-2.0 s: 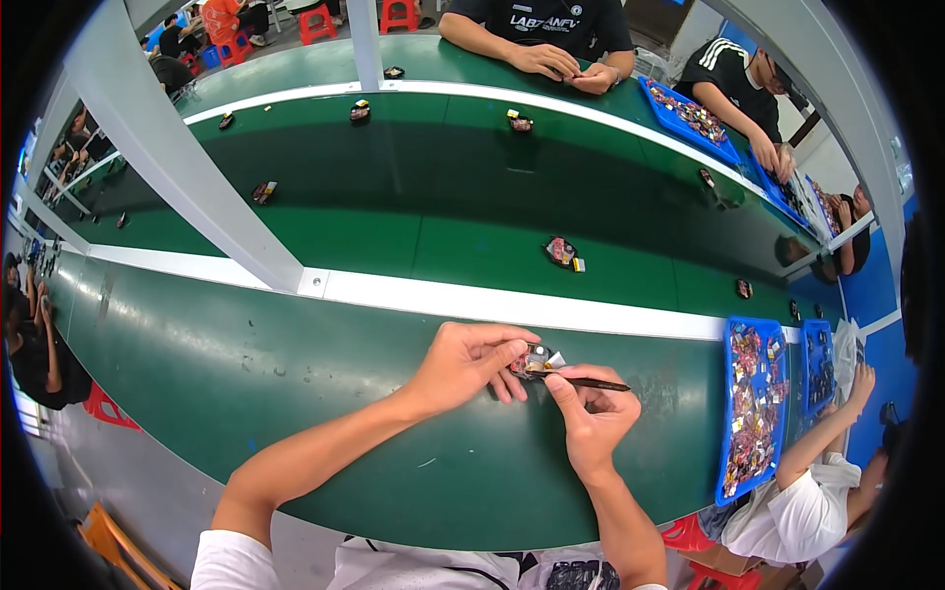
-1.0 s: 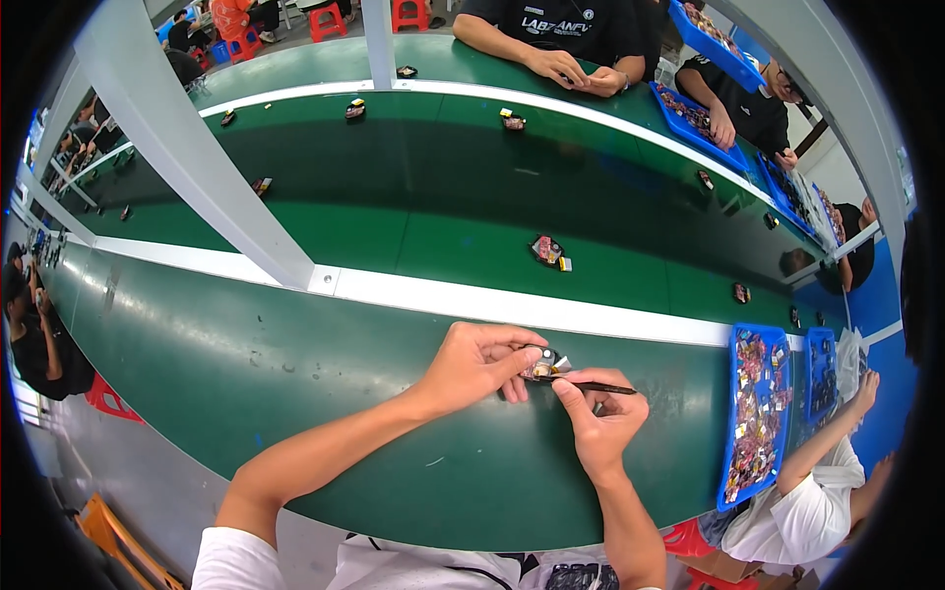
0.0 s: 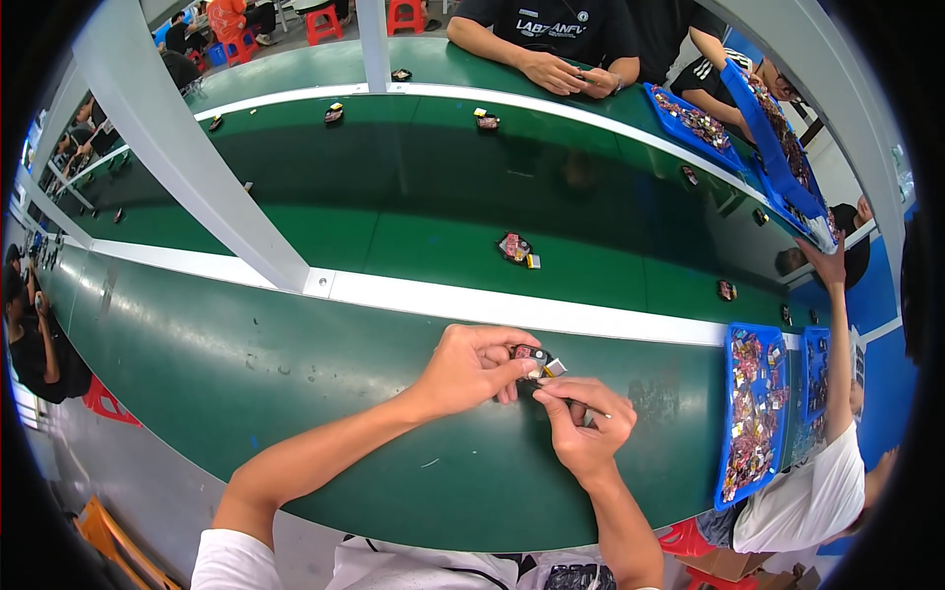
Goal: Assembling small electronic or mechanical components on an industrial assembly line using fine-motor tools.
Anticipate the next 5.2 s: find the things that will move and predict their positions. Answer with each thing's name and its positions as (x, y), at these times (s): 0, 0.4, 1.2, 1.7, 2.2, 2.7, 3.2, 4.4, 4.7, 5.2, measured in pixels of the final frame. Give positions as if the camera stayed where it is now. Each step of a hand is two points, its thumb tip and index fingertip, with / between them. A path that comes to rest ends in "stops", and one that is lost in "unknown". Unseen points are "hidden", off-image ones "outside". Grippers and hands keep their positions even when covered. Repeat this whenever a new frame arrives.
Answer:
black tweezers: (573, 400) (583, 392) (571, 395) (570, 396) (569, 374) (565, 382) (588, 392) (596, 392) (598, 390) (612, 395)
small black electronic module: (534, 363) (533, 328) (324, 218) stops
small black electronic module: (517, 249) (517, 249) (480, 249) (483, 260) (499, 337) (506, 343) (516, 356) (547, 387) (549, 387) (563, 386)
left hand: (530, 364)/(538, 349) (521, 324)/(524, 309) (482, 230)/(469, 232) (475, 236)/(467, 239) (487, 310)/(486, 314) (491, 316)/(492, 321) (503, 332)/(503, 334) (535, 372)/(541, 362) (536, 372)/(542, 362) (549, 369)/(557, 365)
right hand: (542, 389)/(550, 387) (557, 384)/(567, 382) (550, 385)/(563, 379) (546, 391)/(559, 385) (553, 372)/(572, 411) (544, 384)/(572, 427) (563, 393)/(568, 389) (569, 392)/(578, 387) (573, 390)/(579, 385) (583, 394)/(592, 389)

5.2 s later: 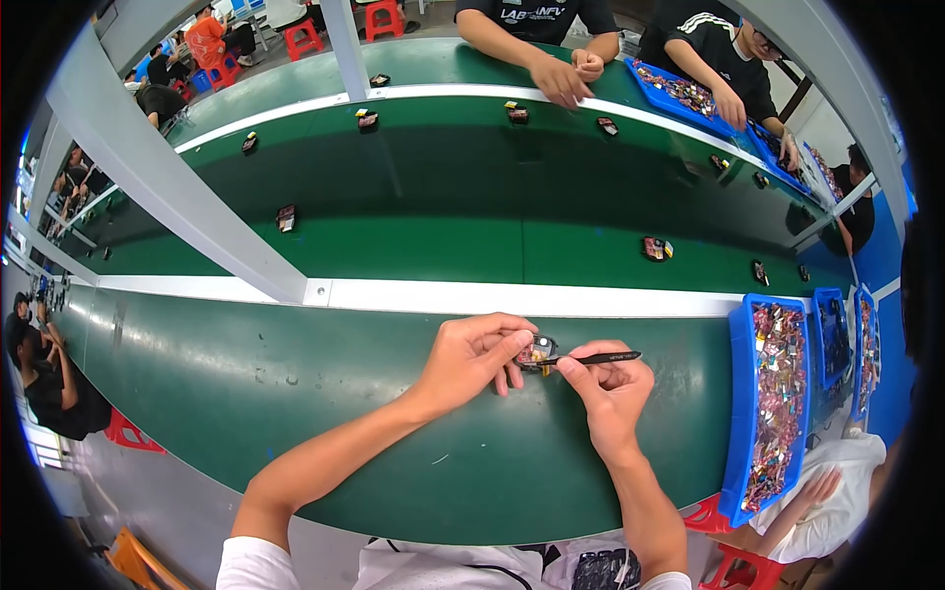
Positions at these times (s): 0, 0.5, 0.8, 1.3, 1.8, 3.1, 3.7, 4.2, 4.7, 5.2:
black tweezers: (594, 358) (604, 370) (609, 372) (622, 364) (632, 373) (605, 372) (603, 370) (598, 371) (601, 374) (613, 361)
small black electronic module: (539, 353) (547, 351) (554, 350) (557, 348) (566, 349) (470, 258) (447, 189) (397, 206) stops
small black electronic module: (656, 248) (656, 248) (656, 248) (656, 248) (656, 248) (656, 248) (656, 248) (591, 248) (579, 277) (558, 333)
left hand: (524, 337)/(534, 333) (541, 337)/(549, 330) (550, 335)/(560, 329) (560, 333)/(569, 327) (575, 331)/(581, 329) (517, 259)/(514, 257) (500, 196)/(495, 190) (588, 237)/(573, 243) (565, 255)/(557, 263) (547, 321)/(547, 319)
right hand: (562, 360)/(571, 353) (573, 365)/(584, 362) (581, 363)/(592, 362) (593, 362)/(603, 357) (601, 366)/(610, 364) (591, 368)/(603, 366) (586, 364)/(598, 362) (584, 367)/(596, 366) (585, 371)/(598, 368) (589, 363)/(599, 358)

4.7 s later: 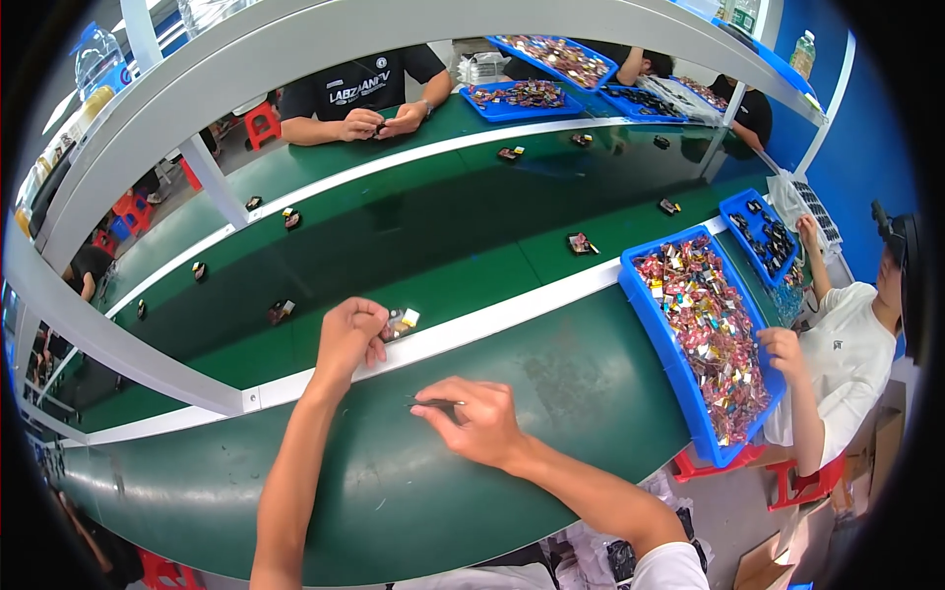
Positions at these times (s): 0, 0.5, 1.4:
black tweezers: (437, 403) (449, 386) (451, 385)
small black electronic module: (396, 324) (373, 383) (379, 387)
left hand: (383, 309)/(383, 318) (385, 372)/(392, 369) (395, 382)/(400, 374)

